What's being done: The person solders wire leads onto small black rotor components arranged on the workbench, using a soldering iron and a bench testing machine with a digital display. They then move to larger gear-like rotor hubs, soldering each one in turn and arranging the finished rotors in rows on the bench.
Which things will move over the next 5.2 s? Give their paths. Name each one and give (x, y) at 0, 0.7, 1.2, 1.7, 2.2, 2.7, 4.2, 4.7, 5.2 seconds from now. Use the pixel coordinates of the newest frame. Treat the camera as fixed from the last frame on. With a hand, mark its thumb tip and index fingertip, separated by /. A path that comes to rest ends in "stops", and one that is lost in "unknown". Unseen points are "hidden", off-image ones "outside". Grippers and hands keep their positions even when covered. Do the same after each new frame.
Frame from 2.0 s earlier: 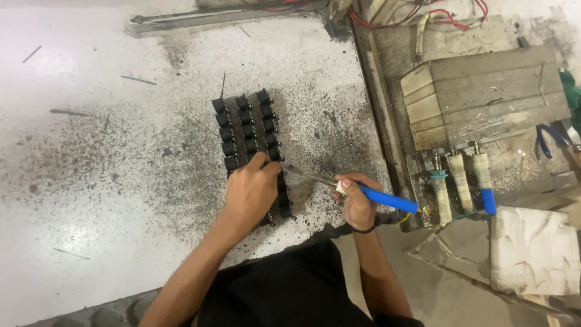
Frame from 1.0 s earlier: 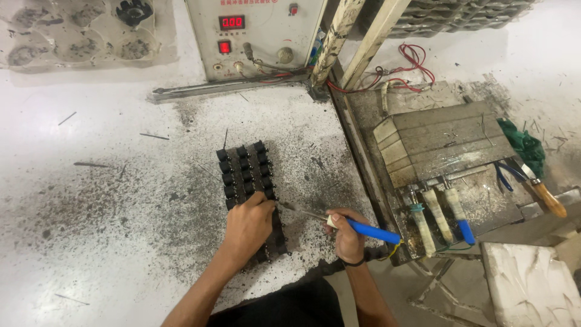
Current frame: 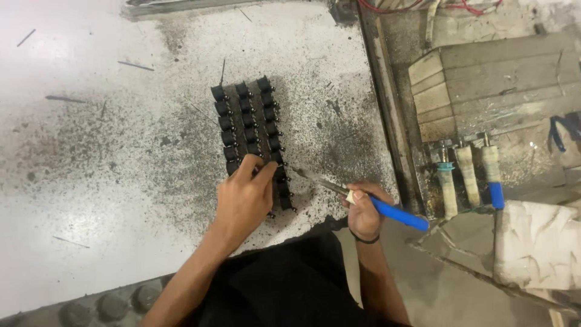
soldering iron with long blue handle: (361, 199) (353, 194) (368, 199) (417, 248) (532, 240) (523, 151) stops
long thin solder wire: hidden (279, 156) (273, 155) hidden hidden hidden (64, 179) stops
white test probes with red leads: (431, 20) (431, 20) (431, 20) (431, 20) (431, 20) (431, 20) (431, 20) (432, 3) outside
left hand: (269, 171)/(274, 160) (271, 163)/(274, 155) (265, 165)/(266, 156) (224, 200)/(225, 193) unknown
right hand: (360, 192)/(354, 186) (347, 186)/(342, 179) (363, 190)/(357, 183) (416, 238)/(413, 227) (559, 239)/(535, 231) (495, 156)/(488, 145) outside/(474, 10) outside outside

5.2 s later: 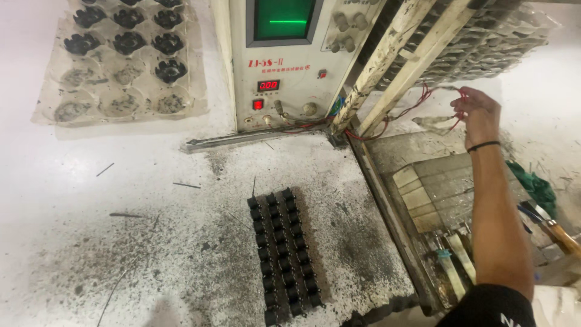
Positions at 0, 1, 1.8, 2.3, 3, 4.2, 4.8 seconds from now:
white test probes with red leads: (436, 124) outside (370, 245) (368, 250) (368, 250) (359, 292) (362, 286)
left hand: (144, 299)/(101, 276) outside outside outside outside outside outside
right hand: (460, 101)/(458, 88) outside/(576, 225) (357, 246)/(358, 239) (356, 249)/(365, 247) (355, 250)/(365, 246) (343, 295)/(344, 291) (344, 291)/(345, 284)

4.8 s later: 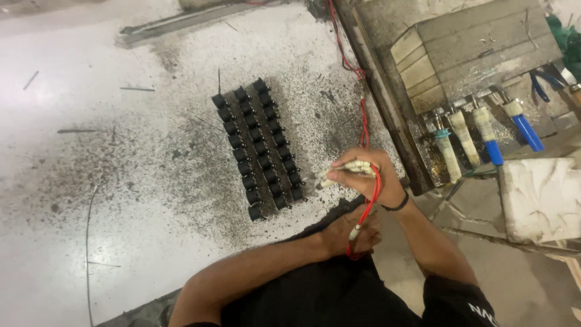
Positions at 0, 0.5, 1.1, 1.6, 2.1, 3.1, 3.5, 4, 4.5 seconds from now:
white test probes with red leads: (345, 170) (331, 162) (333, 141) (325, 127) (319, 120) (313, 93) (308, 92) (303, 79) (300, 78)
left hand: (371, 247)/(370, 237) (370, 245)/(373, 234) (373, 238)/(380, 229) (377, 236)/(393, 225) (376, 236)/(394, 224) (373, 232)/(395, 211) (377, 228)/(395, 206) (379, 226)/(393, 201) (379, 230)/(394, 199)
right hand: (330, 178)/(331, 172) (323, 168)/(324, 161) (321, 148)/(321, 142) (313, 132)/(313, 128) (308, 125)/(310, 122) (302, 98)/(304, 95) (298, 92)/(300, 89) (292, 81)/(296, 80) (290, 78)/(291, 76)

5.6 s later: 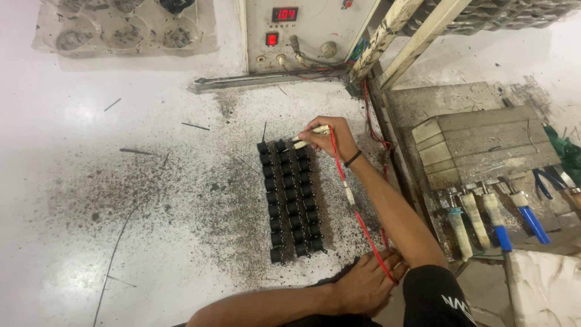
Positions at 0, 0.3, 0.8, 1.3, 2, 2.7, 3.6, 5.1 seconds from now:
white test probes with red leads: (311, 134) (322, 143) (320, 149) (317, 159) (323, 179) (321, 185) (324, 198) (337, 231)
left hand: (390, 300)/(405, 263) (389, 297)/(407, 268) (393, 294)/(408, 270) (394, 295)/(407, 274) (388, 297)/(404, 280) (386, 299)/(405, 282) (389, 296)/(398, 286) (393, 287)/(398, 279)
right hand: (301, 134)/(304, 135) (311, 144)/(313, 141) (311, 152)/(312, 149) (308, 160)/(309, 157) (315, 181)/(317, 177) (311, 187)/(313, 182) (314, 200)/(317, 194) (327, 237)/(330, 227)

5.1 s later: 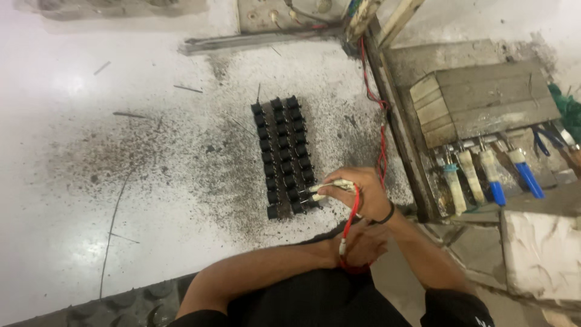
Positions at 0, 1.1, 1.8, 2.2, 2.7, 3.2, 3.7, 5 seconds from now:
white test probes with red leads: (331, 187) (306, 207) (306, 207) (309, 206) (305, 204) (307, 189) (314, 181) (304, 164)
right hand: (322, 194)/(325, 184) (296, 211)/(299, 203) (296, 212)/(298, 206) (298, 209)/(300, 203) (294, 209)/(296, 203) (298, 192)/(302, 185) (301, 185)/(302, 180) (295, 167)/(298, 161)

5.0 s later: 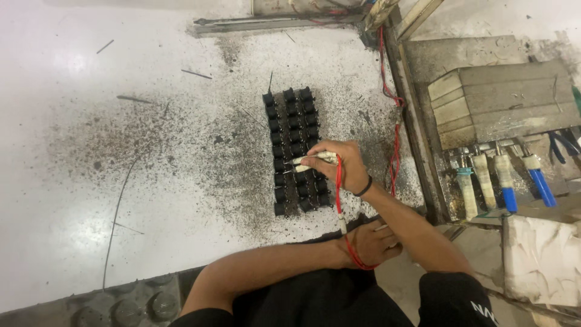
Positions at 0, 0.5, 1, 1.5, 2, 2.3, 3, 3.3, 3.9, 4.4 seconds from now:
white test probes with red leads: (315, 160) (312, 157) (310, 143) (308, 127) (307, 116) (308, 98) (303, 100) stops
left hand: (389, 253)/(399, 246) (390, 251)/(399, 246) (386, 254)/(402, 244) (388, 254)/(409, 238) (390, 249)/(409, 230) (387, 243)/(402, 222) stops
right hand: (305, 163)/(309, 156) (300, 159)/(305, 153) (300, 144)/(304, 139) (296, 129)/(299, 124) (295, 116)/(299, 112) (297, 102)/(302, 98) (293, 103)/(295, 99) stops

